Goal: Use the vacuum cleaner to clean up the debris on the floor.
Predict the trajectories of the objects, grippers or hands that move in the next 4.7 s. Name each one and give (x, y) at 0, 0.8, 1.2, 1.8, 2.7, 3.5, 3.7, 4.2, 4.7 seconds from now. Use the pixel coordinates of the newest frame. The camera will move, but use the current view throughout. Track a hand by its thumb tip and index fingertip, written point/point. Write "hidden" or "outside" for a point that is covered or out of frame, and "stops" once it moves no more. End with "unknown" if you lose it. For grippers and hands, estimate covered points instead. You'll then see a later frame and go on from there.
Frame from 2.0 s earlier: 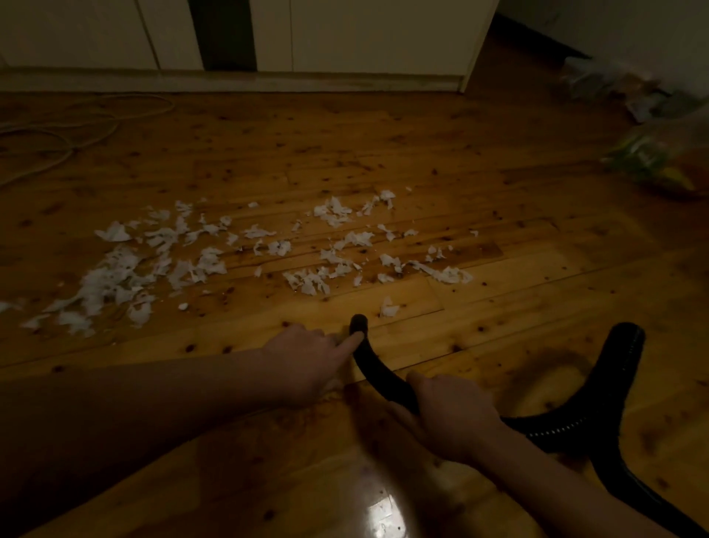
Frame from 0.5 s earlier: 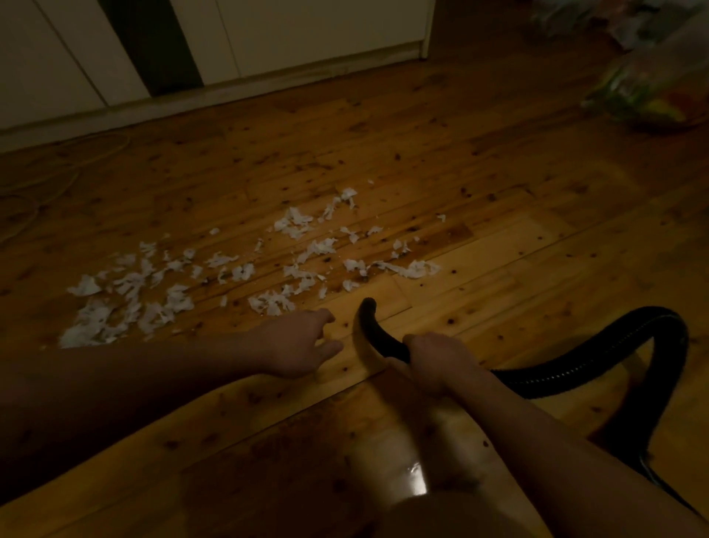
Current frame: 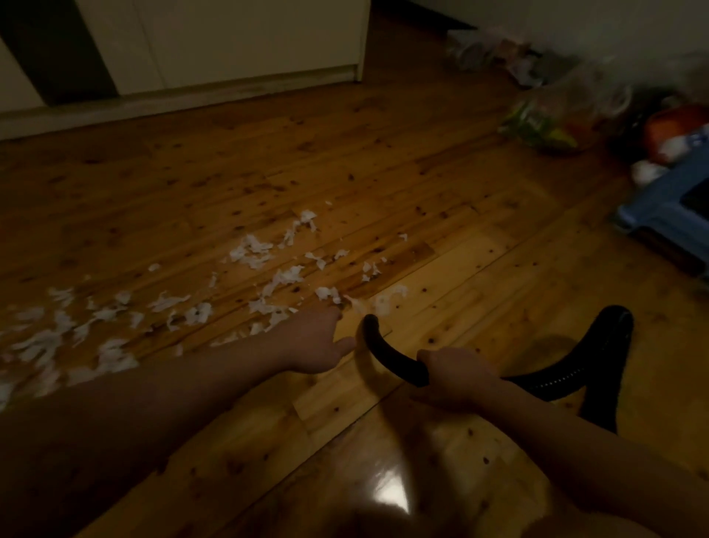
black vacuum hose with nozzle: (405, 368) (441, 361) (443, 339) (425, 333) (424, 310) (438, 294) (436, 285) (434, 276) (433, 273)
left hand: (358, 338)/(344, 309) (344, 332)/(333, 311) (371, 327)/(356, 308) (381, 328)/(371, 303) (377, 301)/(363, 287) (395, 283)/(382, 269) (392, 283)/(379, 267) (388, 286)/(379, 273) (380, 287)/(369, 273)
right hand: (407, 391)/(421, 367) (441, 374)/(449, 356) (438, 351)/(446, 337) (425, 345)/(431, 328) (423, 317)/(429, 308) (435, 300)/(442, 291) (433, 291)/(442, 285) (431, 284)/(440, 277) (429, 280)/(439, 272)

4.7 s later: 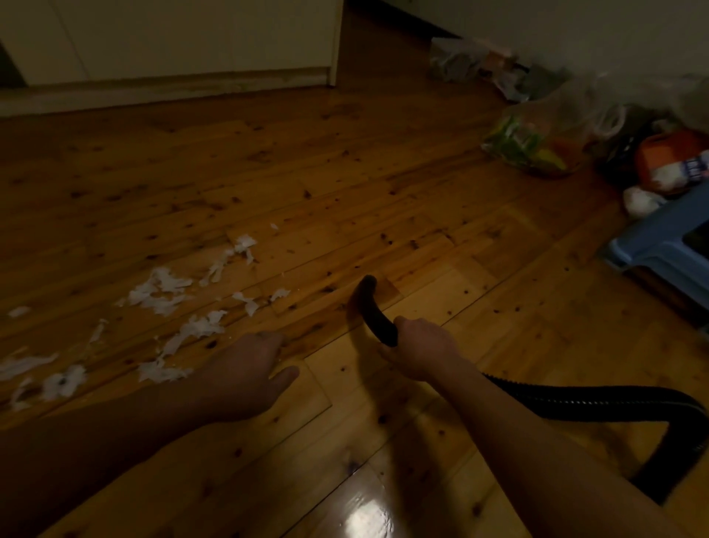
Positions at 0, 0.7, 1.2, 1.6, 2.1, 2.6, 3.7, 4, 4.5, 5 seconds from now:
black vacuum hose with nozzle: (385, 331) (358, 364) (327, 357) (326, 384) (320, 458) (302, 495) outside outside outside outside
left hand: (303, 363)/(294, 338) (253, 402)/(250, 364) (221, 386)/(215, 344) (185, 439)/(189, 390) (157, 486)/(166, 426) (108, 522)/(118, 465) outside outside/(116, 521) outside outside
right hand: (380, 341)/(395, 329) (351, 374)/(367, 362) (320, 370)/(336, 358) (316, 397)/(336, 379) (308, 475)/(325, 443) (290, 519)/(310, 480) outside/(222, 528) outside outside outside

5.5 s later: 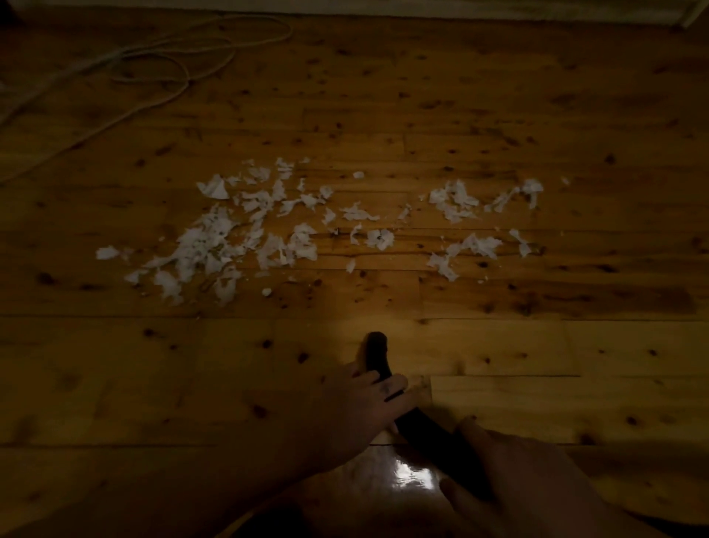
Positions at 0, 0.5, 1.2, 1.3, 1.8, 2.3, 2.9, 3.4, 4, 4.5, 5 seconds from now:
black vacuum hose with nozzle: (422, 433) (402, 431) (364, 400) (363, 398) (332, 387) (307, 391) (265, 394) (236, 395) (191, 392) (170, 381) (131, 367)
left hand: (388, 412)/(413, 402) (362, 418)/(392, 399) (339, 387)/(356, 360) (348, 389)/(356, 355) (319, 382)/(325, 353) (303, 397)/(304, 352) (266, 404)/(260, 361) (236, 404)/(230, 369) (190, 398)/(190, 355) (166, 386)/(168, 343) (137, 377)/(153, 337)
right hand: (426, 470)/(432, 396) (401, 517)/(393, 439) (359, 438)/(371, 395) (357, 434)/(368, 390) (323, 420)/(337, 378) (293, 424)/(310, 382) (250, 430)/(271, 386) (218, 432)/(243, 392) (172, 425)/(195, 385) (145, 411)/(172, 375) (119, 395)/(141, 355)

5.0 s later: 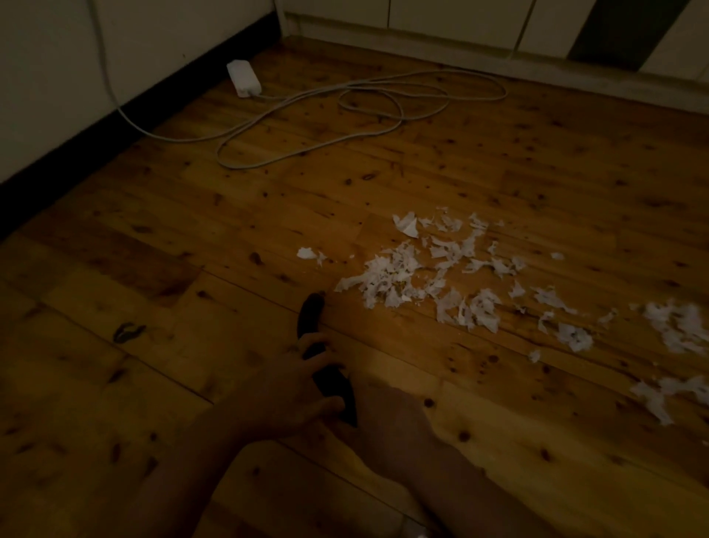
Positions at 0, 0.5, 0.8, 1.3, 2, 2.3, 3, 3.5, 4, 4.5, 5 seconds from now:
black vacuum hose with nozzle: (333, 384) (320, 367) (314, 357) (320, 361) (342, 390) (351, 401) (385, 414) (402, 424) (421, 425) (451, 438) (486, 453)
left hand: (348, 402)/(351, 359) (333, 393)/(335, 350) (329, 382)/(329, 339) (332, 389)/(333, 345) (356, 426)/(362, 370) (367, 439)/(370, 383) (400, 455)/(401, 394) (421, 465)/(419, 409) (444, 470)/(439, 413) (469, 483)/(465, 429) (506, 500)/(501, 442)
right hand: (321, 409)/(337, 372) (310, 389)/(324, 343) (307, 383)/(320, 342) (311, 384)/(327, 348) (333, 415)/(353, 381) (344, 424)/(360, 395) (376, 436)/(392, 407) (392, 442)/(409, 407) (410, 443)/(425, 402) (439, 463)/(456, 419) (475, 474)/(491, 441)

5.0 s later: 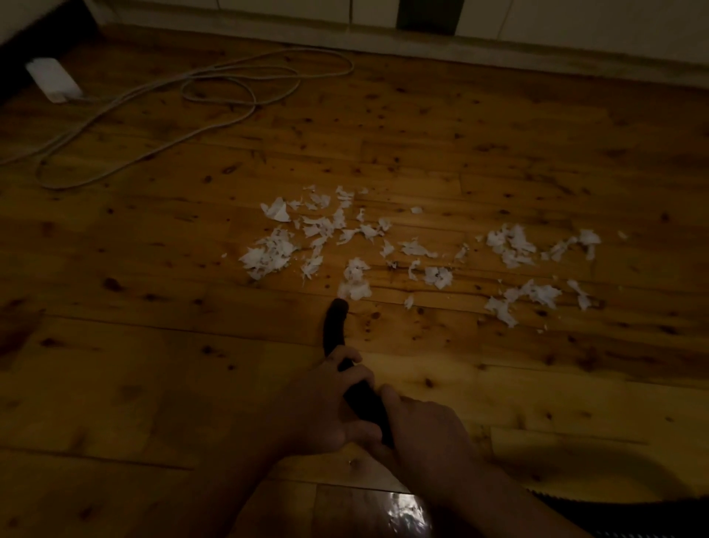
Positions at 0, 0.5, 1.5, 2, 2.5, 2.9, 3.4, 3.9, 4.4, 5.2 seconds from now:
black vacuum hose with nozzle: (364, 402) (392, 407) (468, 400) (503, 417) (547, 426) (576, 436) (567, 442) (588, 444) (615, 436) (667, 421)
left hand: (383, 435)/(378, 387) (411, 440)/(404, 389) (481, 424)/(473, 373) (490, 416)/(496, 391) (542, 426)/(535, 394) (572, 437)/(562, 404) (556, 431)/(556, 404) (570, 432)/(581, 412) (602, 430)/(620, 400) (639, 416)/(669, 389)
right hand: (355, 423)/(370, 389) (384, 431)/(399, 393) (456, 416)/(470, 384) (487, 430)/(503, 401) (537, 446)/(554, 416) (575, 463)/(583, 427) (563, 458)/(573, 433) (578, 462)/(590, 439) (607, 455)/(620, 431) (660, 441)/(670, 423)

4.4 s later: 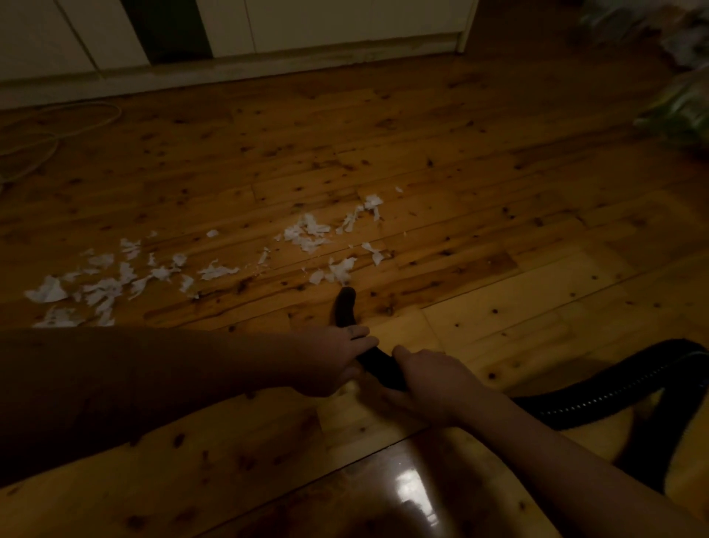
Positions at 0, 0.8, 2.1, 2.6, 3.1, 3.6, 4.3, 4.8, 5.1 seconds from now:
black vacuum hose with nozzle: (381, 367) (419, 334) (419, 307) (398, 327) (377, 345) (349, 344) (311, 345) (274, 360) (274, 359)
left hand: (363, 368)/(382, 334) (391, 342)/(412, 308) (407, 307)/(424, 286) (389, 325)/(401, 308) (372, 346)/(374, 328) (343, 346)/(345, 324) (300, 345)/(308, 322) (260, 361)/(270, 338) (257, 354)/(271, 333)
right hand: (375, 387)/(391, 360) (418, 352)/(430, 333) (414, 318)/(416, 288) (391, 339)/(399, 310) (369, 359)/(378, 329) (343, 359)/(350, 329) (303, 361)/(315, 334) (263, 376)/(281, 346) (264, 379)/(277, 345)

